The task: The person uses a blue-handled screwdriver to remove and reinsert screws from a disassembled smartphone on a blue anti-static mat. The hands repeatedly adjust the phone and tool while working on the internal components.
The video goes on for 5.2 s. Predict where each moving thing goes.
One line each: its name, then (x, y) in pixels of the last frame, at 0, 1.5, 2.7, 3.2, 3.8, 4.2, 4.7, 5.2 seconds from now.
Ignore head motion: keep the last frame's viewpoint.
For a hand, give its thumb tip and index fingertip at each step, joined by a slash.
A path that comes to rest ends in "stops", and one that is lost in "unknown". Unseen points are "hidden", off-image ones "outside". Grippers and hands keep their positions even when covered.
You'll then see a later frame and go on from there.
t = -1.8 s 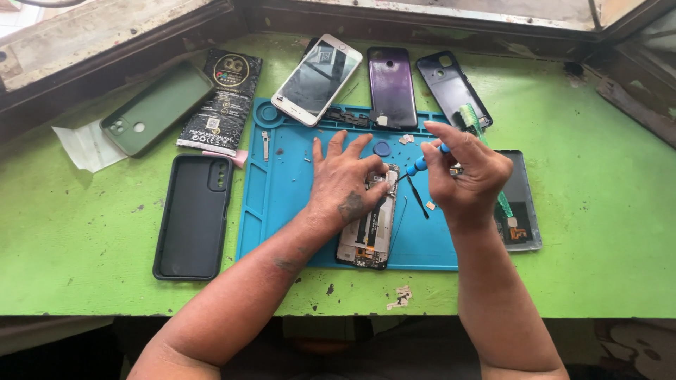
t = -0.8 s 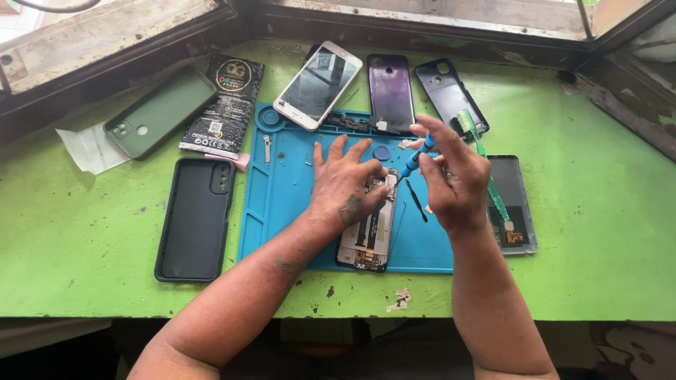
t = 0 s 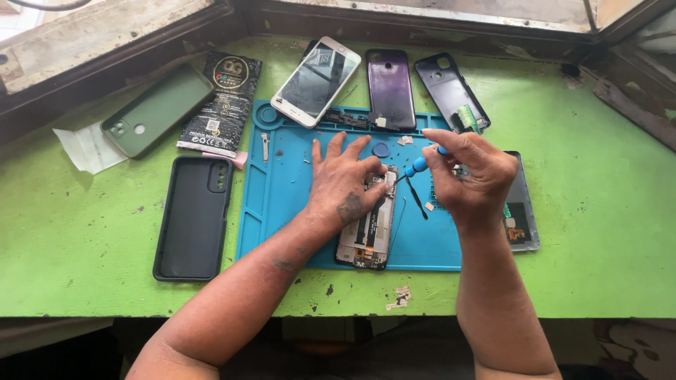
blue-handled screwdriver: (420, 165) (451, 131) (339, 169) (395, 147) (431, 137) (430, 137) (442, 135) (443, 146)
left hand: (386, 189)/(381, 175) (402, 182)/(392, 190) (431, 247)/(420, 238) (412, 215)/(402, 212) (385, 156)/(378, 141) (384, 156)/(381, 147) (377, 151)/(376, 153) (382, 157)/(378, 158)
right hand: (430, 146)/(428, 134) (488, 127)/(510, 99) (361, 162)/(359, 158) (432, 130)/(429, 119) (467, 121)/(468, 104) (466, 121)/(466, 105) (479, 119)/(486, 103) (479, 129)/(489, 112)

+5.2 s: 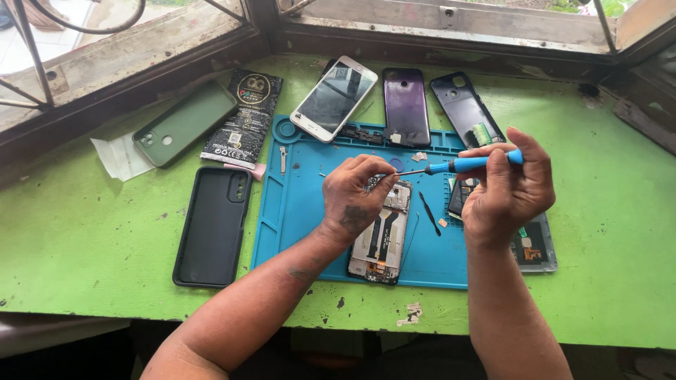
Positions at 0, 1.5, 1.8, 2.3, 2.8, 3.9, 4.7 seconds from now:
blue-handled screwdriver: (458, 166) (455, 168) (455, 167) (476, 159) (421, 186) (403, 189) (397, 187)
left hand: (397, 174)/(394, 175) (399, 184)/(399, 188) (400, 185)/(399, 186) (435, 232)/(419, 222) (433, 291)/(449, 257) (433, 293)/(445, 236) (434, 294)/(439, 236)
right hand: (495, 150)/(506, 134) (478, 153)/(511, 118) (479, 155)/(521, 119) (504, 149)/(552, 120) (434, 178)/(458, 145) (413, 182)/(427, 151) (407, 180)/(416, 149)

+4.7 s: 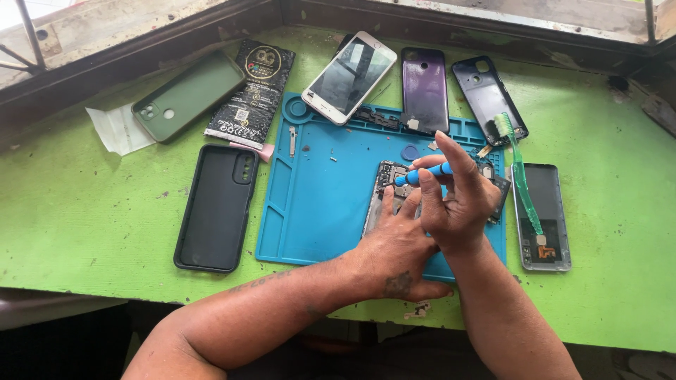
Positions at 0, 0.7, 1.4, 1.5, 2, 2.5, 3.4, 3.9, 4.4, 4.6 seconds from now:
right hand: (428, 169)/(440, 136) (424, 172)/(438, 137) (424, 171)/(439, 136) (425, 171)/(439, 136) (424, 169)/(438, 136) (421, 172)/(437, 136) (423, 168)/(428, 142) (411, 172)/(422, 143) (410, 172)/(421, 142) (411, 173)/(417, 146)

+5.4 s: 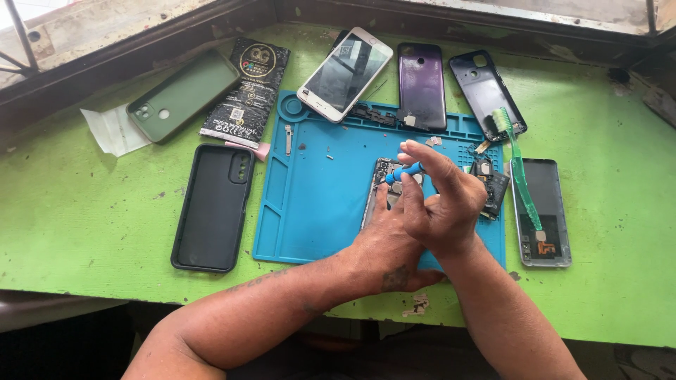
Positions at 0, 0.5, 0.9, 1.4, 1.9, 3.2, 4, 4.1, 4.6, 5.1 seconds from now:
right hand: (405, 171)/(407, 145) (406, 169)/(411, 140) (403, 169)/(421, 131) (400, 168)/(403, 142) (407, 168)/(414, 133) (407, 166)/(440, 121) (400, 166)/(415, 127) (401, 166)/(418, 122) (396, 168)/(413, 125) (395, 172)/(393, 142)

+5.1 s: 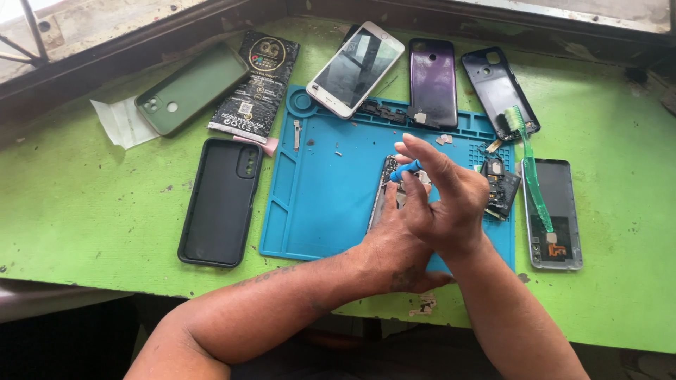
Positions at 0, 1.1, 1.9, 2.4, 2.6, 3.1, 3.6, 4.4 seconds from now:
blue-handled screwdriver: (406, 171) (481, 150) (459, 154) (431, 161) (426, 160) (426, 157) (426, 157) (430, 153)
left hand: (456, 279)/(450, 222) (450, 280)/(453, 233) (363, 167)/(376, 152) (368, 170)/(369, 163) (371, 173)/(368, 165) (374, 173)/(368, 166) (372, 172)/(369, 165) (375, 181)/(373, 176)
right hand: (405, 170)/(405, 139) (491, 140)/(566, 97) (466, 146)/(526, 107) (432, 154)/(474, 114) (428, 155)/(467, 115) (432, 152)/(468, 111) (434, 152)/(471, 111) (436, 145)/(476, 103)

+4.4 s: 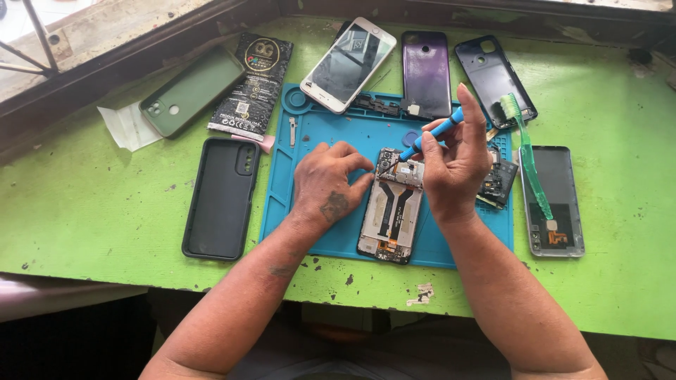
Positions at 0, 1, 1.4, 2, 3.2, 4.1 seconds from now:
right hand: (428, 135)/(464, 90) (434, 128)/(467, 85) (438, 128)/(471, 85) (434, 129)/(465, 85) (440, 131)/(482, 86) (441, 132)/(486, 91)

